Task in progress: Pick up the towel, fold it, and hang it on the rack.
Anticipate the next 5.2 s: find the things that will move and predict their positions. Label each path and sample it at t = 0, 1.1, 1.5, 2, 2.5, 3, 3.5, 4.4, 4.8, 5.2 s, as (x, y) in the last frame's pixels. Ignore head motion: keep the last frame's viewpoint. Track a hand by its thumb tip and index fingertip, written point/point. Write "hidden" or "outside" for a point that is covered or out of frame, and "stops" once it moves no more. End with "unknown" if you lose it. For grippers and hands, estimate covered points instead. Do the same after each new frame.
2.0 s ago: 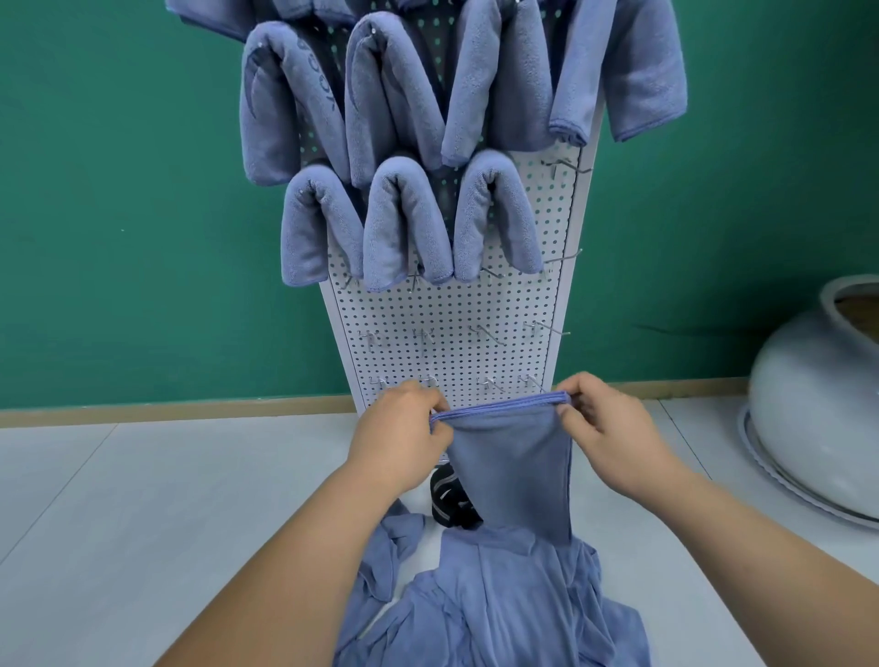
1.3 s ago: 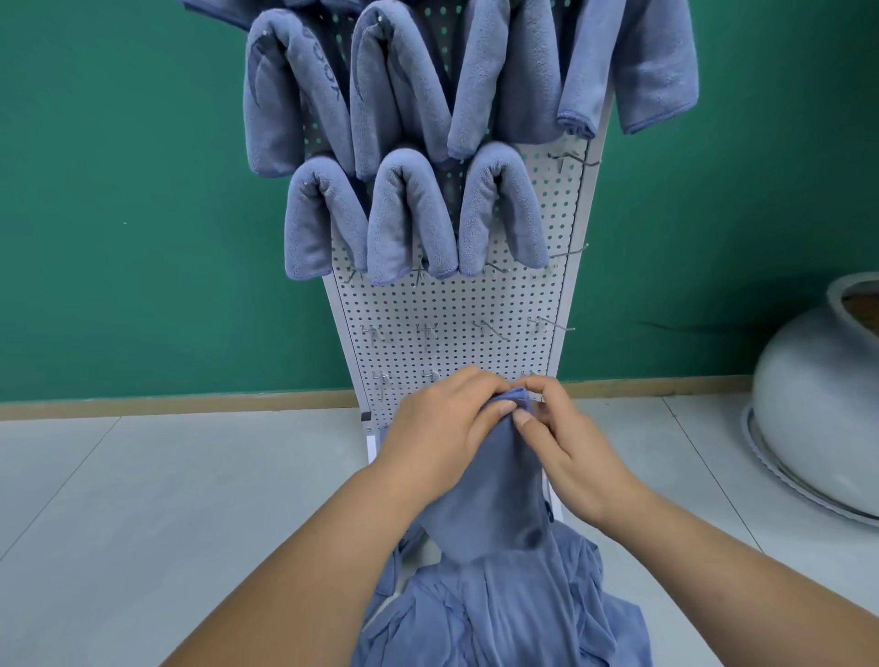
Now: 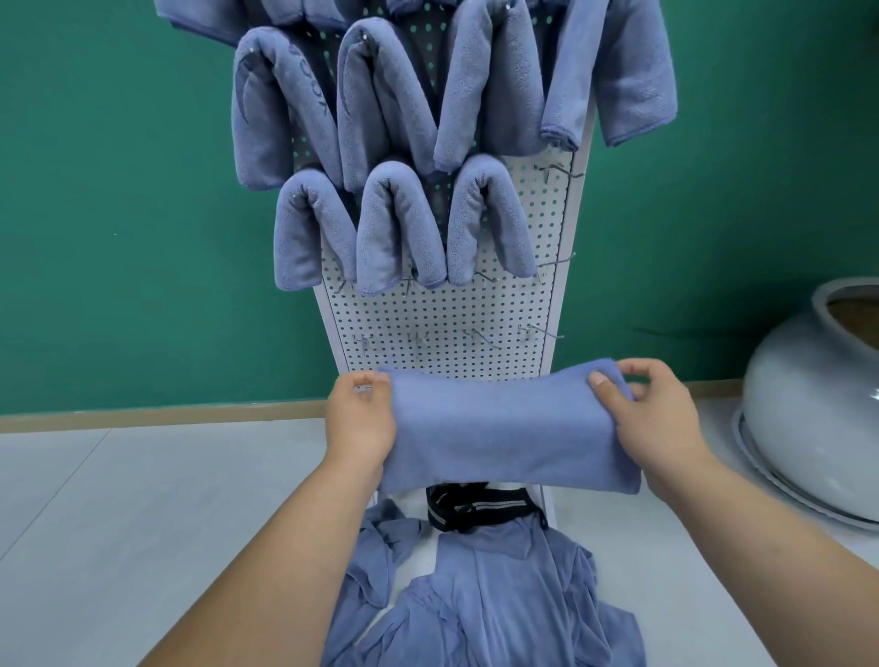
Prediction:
blue towel: (505, 432) (503, 412) (506, 413) (519, 397) (553, 367) (607, 177) (597, 149) (563, 209) stops
blue towel: hidden hidden hidden hidden hidden hidden hidden (523, 649) (523, 649) (508, 666)
left hand: (379, 372)/(382, 377) (402, 388)/(390, 412) (406, 386)/(389, 409) (501, 409)/(484, 393) (553, 384)/(553, 355) (572, 224)/(577, 178) (540, 181)/(563, 156) (469, 557)/(459, 519) outside/(435, 640) outside/(470, 647)
right hand: (596, 373)/(614, 367) (597, 388)/(592, 386) (594, 390)/(609, 385) (540, 410)/(557, 385) (569, 372)/(557, 347) (630, 207)/(620, 189) (627, 164)/(614, 155) (534, 538)/(534, 507) outside/(542, 656) (551, 662)/(521, 649)

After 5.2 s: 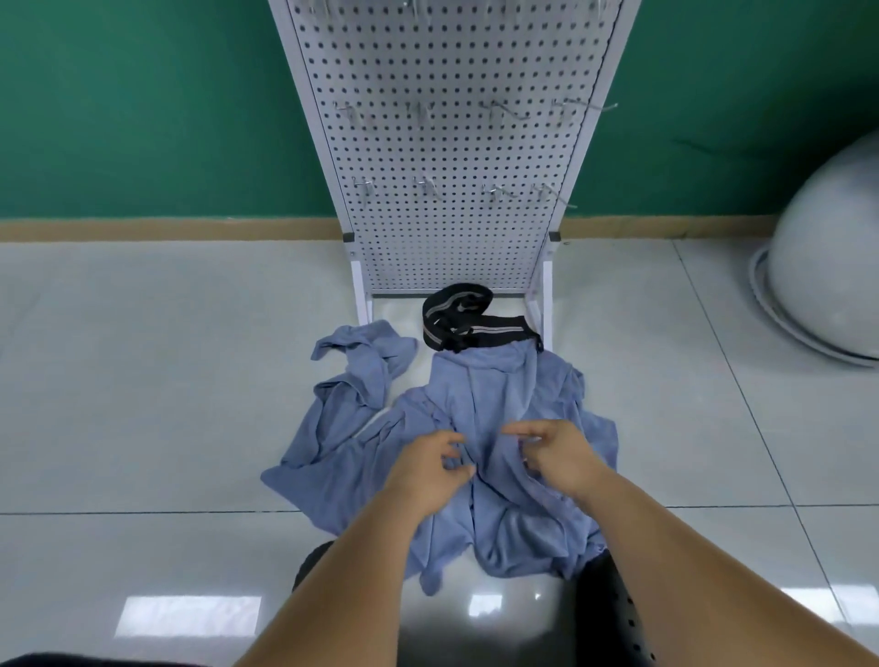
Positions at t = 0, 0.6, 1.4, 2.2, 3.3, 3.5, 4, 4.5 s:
blue towel: (497, 454) (485, 368) (534, 362) (441, 298) (467, 239) (450, 236) (443, 334) (444, 301)
left hand: (473, 469)/(463, 439) (483, 283)/(487, 283) (441, 242)/(457, 240) (206, 146)/(216, 169) (346, 124)/(363, 135) (307, 143)/(325, 160) (407, 201)/(413, 156) (437, 163)/(444, 133)
right hand: (540, 450)/(512, 441) (511, 287)/(522, 296) (550, 216)/(563, 240) (649, 209)/(625, 227) (544, 207)/(553, 210) (580, 173)/(588, 174) (488, 203)/(465, 177) (456, 172)/(481, 178)

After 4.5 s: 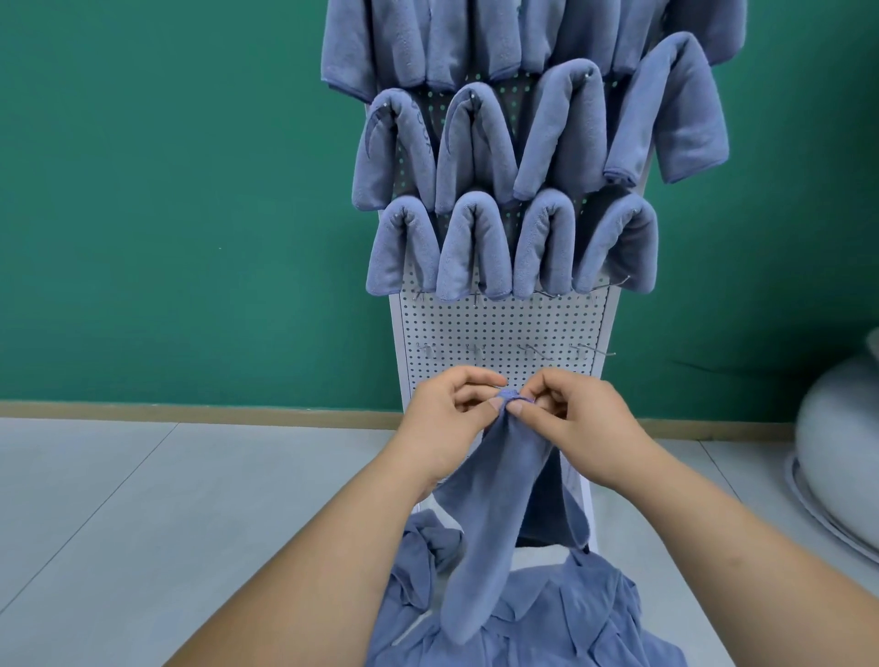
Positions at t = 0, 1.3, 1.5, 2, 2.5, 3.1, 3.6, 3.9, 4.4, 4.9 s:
blue towel: (501, 495) (490, 481) (484, 456) (491, 461) (495, 443) (516, 501) (495, 449) (503, 482) (519, 457) (502, 469)
left hand: (499, 402)/(502, 385) (400, 372)/(403, 378) (382, 376)/(385, 383) (374, 386)/(380, 388) (375, 372)/(381, 381) (433, 372)/(437, 380) (489, 385)/(489, 380) (485, 389)/(498, 388) (441, 410)/(447, 402) (456, 414)/(450, 397)
right hand: (511, 408)/(527, 412) (570, 421)/(578, 426) (577, 420)/(589, 418) (597, 390)/(598, 393) (605, 377)/(609, 385) (579, 363)/(576, 371) (506, 383)/(503, 379) (498, 390)/(497, 382) (531, 386)/(520, 374) (563, 415)/(550, 405)

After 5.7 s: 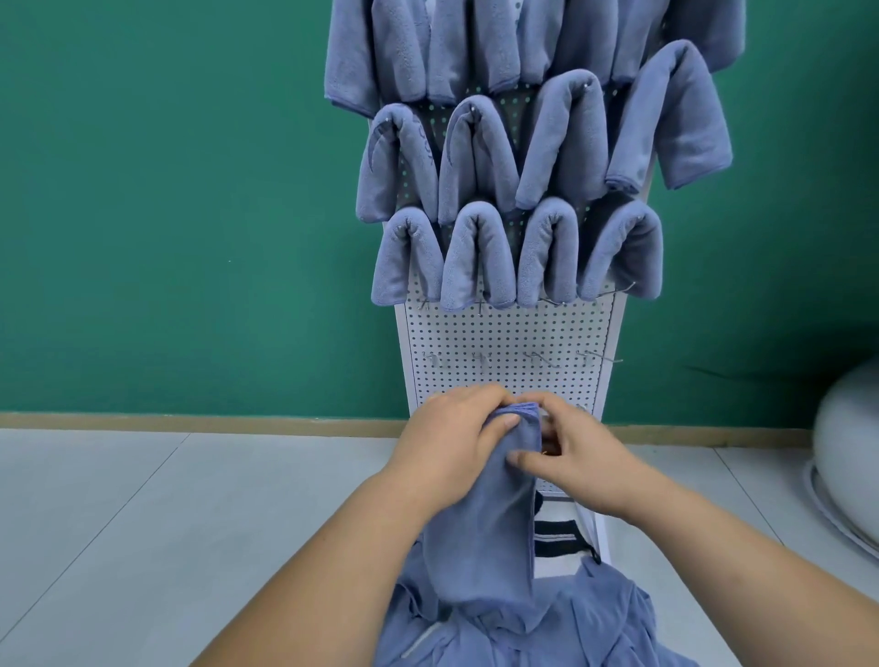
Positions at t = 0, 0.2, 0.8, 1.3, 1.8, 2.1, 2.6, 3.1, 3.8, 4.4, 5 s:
blue towel: (488, 516) (508, 471) (511, 414) (511, 463) (518, 436) (523, 427) (520, 426) (494, 390) (426, 348) (420, 305) (426, 334)
left hand: (513, 410)/(513, 413) (485, 383)/(491, 383) (393, 383)/(401, 394) (400, 413)/(393, 398) (436, 441)/(438, 410) (426, 415)/(424, 415) (417, 405)/(407, 410) (474, 421)/(470, 394) (417, 380)/(416, 339) (390, 332)/(402, 303) (407, 401)/(408, 383)
right hand: (516, 455)/(508, 410) (531, 490)/(528, 470) (611, 378)/(613, 401) (597, 408)/(613, 381) (597, 446)/(592, 409) (611, 423)/(613, 422) (598, 417)/(612, 419) (508, 409)/(519, 389) (432, 371)/(439, 341) (442, 321)/(436, 300) (443, 389)/(457, 350)

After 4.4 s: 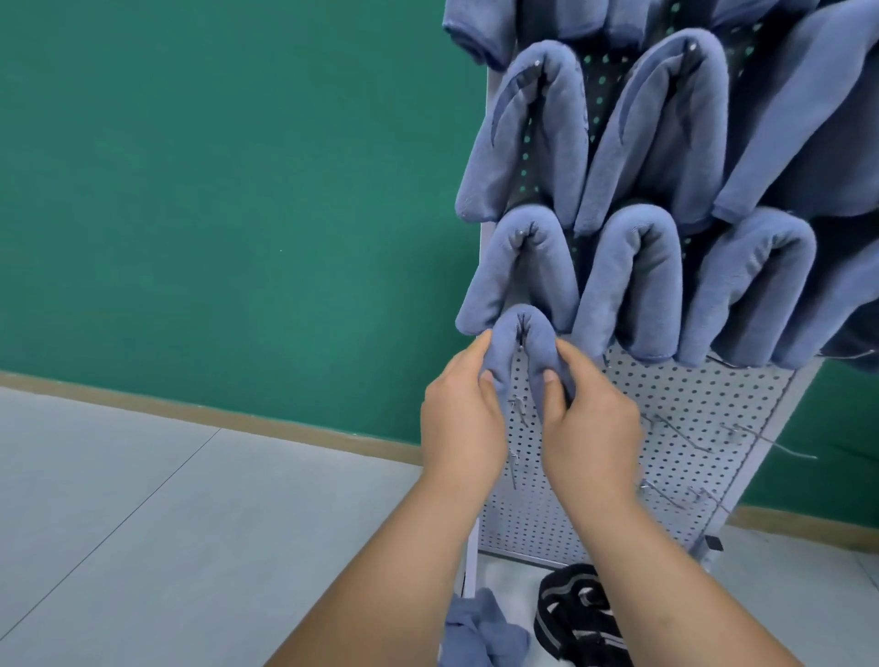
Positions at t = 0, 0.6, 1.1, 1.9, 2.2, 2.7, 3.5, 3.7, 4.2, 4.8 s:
blue towel: (523, 341) (520, 379) stops
left hand: (479, 376)/(502, 337) (485, 465)/(486, 437) outside/(523, 648) outside outside outside (701, 618)/(653, 599) (613, 565)/(626, 571) (499, 540)/(504, 555) (692, 622)/(662, 611)
right hand: (558, 372)/(552, 340) (541, 461)/(565, 407) outside/(577, 654) outside outside (664, 664)/outside (770, 623)/(789, 651) (821, 616)/(821, 634) outside (723, 623)/(717, 630)

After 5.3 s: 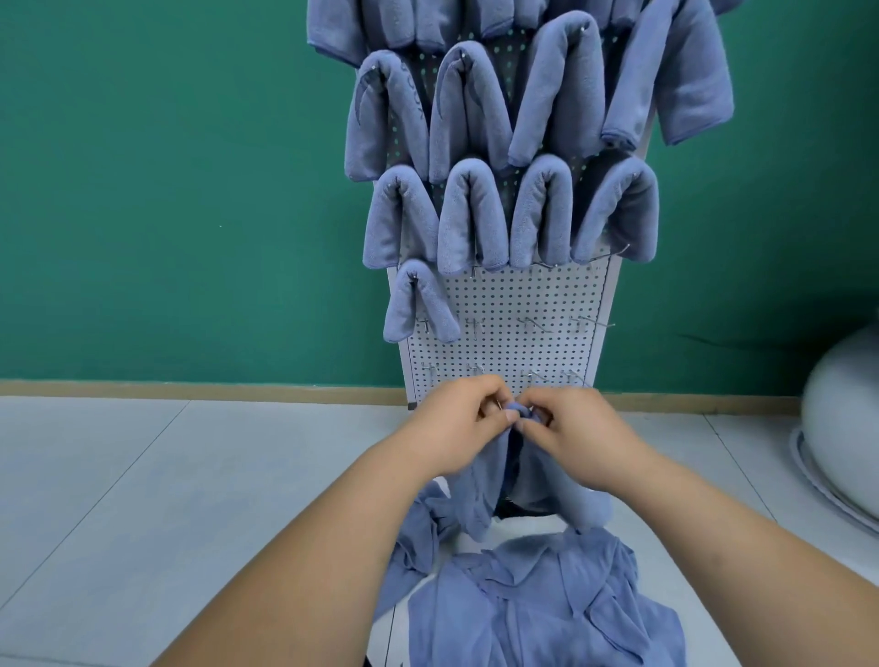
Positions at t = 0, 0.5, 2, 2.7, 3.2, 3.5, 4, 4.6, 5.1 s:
blue towel: (519, 474) (530, 469) (544, 482) (504, 472) (489, 449) (466, 425) (494, 437) (488, 383) (507, 455)
left hand: (512, 411)/(508, 415) (474, 431)/(477, 431) (501, 384)/(508, 386) (503, 398)/(501, 401) (402, 356)/(403, 360) (380, 354)/(379, 358) (390, 375)/(389, 379) (364, 317)/(375, 329) (442, 347)/(439, 357)
right hand: (515, 421)/(519, 425) (557, 373)/(547, 370) (513, 392)/(522, 391) (506, 411)/(515, 412) (576, 401)/(591, 405) (570, 409)/(580, 415) (589, 384)/(601, 384) (600, 328)/(591, 343) (571, 352)/(570, 355)

